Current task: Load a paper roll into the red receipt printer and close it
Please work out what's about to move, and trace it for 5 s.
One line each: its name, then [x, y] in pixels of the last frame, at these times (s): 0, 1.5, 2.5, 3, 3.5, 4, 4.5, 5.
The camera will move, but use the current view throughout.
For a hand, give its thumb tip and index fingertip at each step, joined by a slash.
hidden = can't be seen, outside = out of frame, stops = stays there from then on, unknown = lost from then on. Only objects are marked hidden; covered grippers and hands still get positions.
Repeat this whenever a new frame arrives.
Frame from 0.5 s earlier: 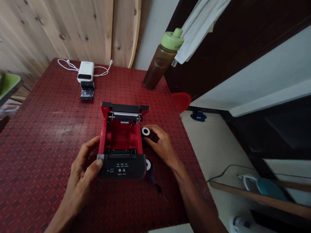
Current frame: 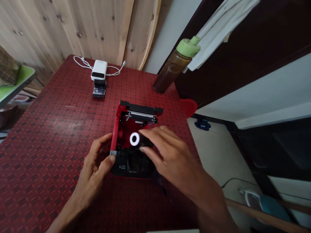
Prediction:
black paper roll with white end: [139, 139] [130, 139] [130, 139] [130, 139] [130, 139] [130, 139] [129, 136] [128, 133]
left hand: [114, 150]/[113, 136] [114, 123]/[113, 105] [122, 140]/[118, 125] [117, 151]/[115, 132] [118, 151]/[115, 132] [115, 152]/[115, 133] [115, 152]/[115, 133] [116, 149]/[114, 133]
right hand: [144, 145]/[138, 138] [143, 148]/[136, 155] [138, 162]/[136, 162] [164, 176]/[164, 168] [161, 171]/[160, 164] [148, 143]/[136, 141] [130, 134]/[123, 132] [131, 135]/[126, 134]

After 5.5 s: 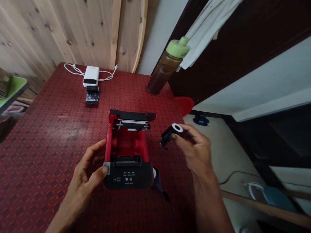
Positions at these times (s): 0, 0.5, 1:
black paper roll with white end: [172, 133] [151, 138] [150, 139]
right hand: [168, 134]/[170, 128] [150, 141]/[148, 133] [163, 166]/[156, 160]

